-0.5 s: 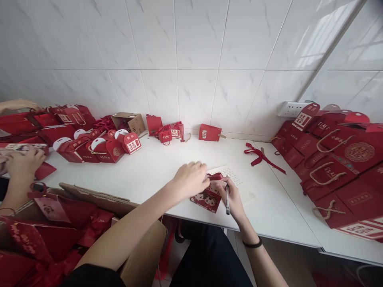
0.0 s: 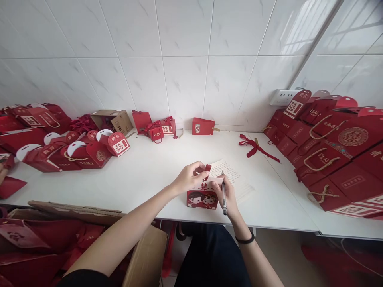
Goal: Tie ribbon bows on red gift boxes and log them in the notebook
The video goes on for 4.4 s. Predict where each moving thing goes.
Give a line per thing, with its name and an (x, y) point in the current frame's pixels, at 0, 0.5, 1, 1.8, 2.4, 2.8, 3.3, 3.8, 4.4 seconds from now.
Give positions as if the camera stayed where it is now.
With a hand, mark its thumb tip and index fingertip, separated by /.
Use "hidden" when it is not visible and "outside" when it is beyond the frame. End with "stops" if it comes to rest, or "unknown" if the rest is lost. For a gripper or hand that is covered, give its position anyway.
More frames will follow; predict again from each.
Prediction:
clear pen with black ends: (224, 196) (217, 192) (219, 193) (221, 190) (219, 189) (219, 189) (220, 190) (221, 191) (224, 191)
left hand: (209, 173)/(206, 176) (209, 174)/(204, 175) (206, 175)/(213, 173) (203, 181)/(215, 168) (203, 182)/(207, 159) (203, 178)/(203, 182) (203, 180)/(205, 180) stops

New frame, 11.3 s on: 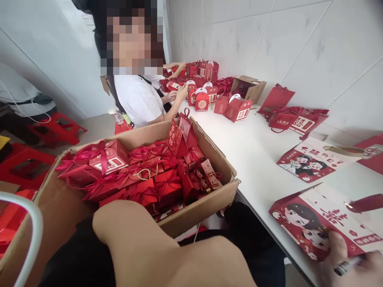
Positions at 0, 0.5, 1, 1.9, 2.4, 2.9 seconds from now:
red cartoon-couple gift box with red ribbon: (320, 222) (318, 220) (315, 218) (274, 216) (260, 206) hidden
clear pen with black ends: (350, 264) (346, 267) (341, 272) (323, 259) outside (314, 247)

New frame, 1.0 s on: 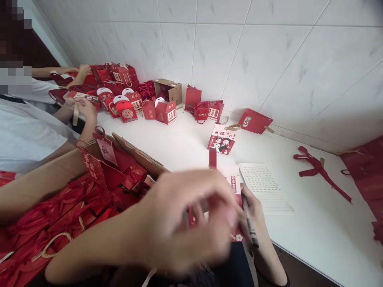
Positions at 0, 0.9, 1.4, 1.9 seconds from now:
red cartoon-couple gift box with red ribbon: (230, 191) (207, 211) (196, 208) hidden
clear pen with black ends: (250, 223) (240, 222) (271, 223) (243, 204)
left hand: (209, 187)/(206, 182) (206, 168)/(202, 170) (179, 172)/(179, 175) unknown
right hand: (224, 196)/(226, 193) (215, 198)/(217, 196) (240, 191)/(229, 194) (234, 193)/(235, 192)

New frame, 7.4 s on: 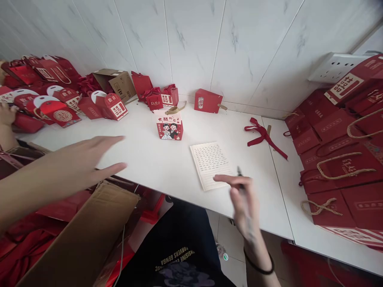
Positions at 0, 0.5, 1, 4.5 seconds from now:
clear pen with black ends: (245, 203) (207, 212) (247, 185) hidden
right hand: (232, 190)/(226, 182) (205, 197)/(202, 191) (221, 169)/(226, 176) unknown

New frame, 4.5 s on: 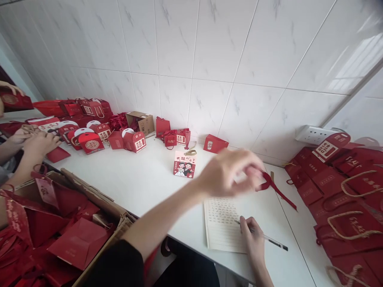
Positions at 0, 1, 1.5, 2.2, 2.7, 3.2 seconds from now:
red bride-and-groom gift box with gold ribbon: (185, 165) (193, 218) (187, 210) (190, 216) (187, 212) (187, 210)
clear pen with black ends: hidden (215, 221) (202, 216) (199, 219) (199, 214) (199, 213)
left hand: (243, 172)/(244, 171) (196, 180)/(194, 187) (195, 187)/(194, 192) (198, 193)/(195, 180) (186, 196)/(198, 187) (187, 193)/(196, 186)

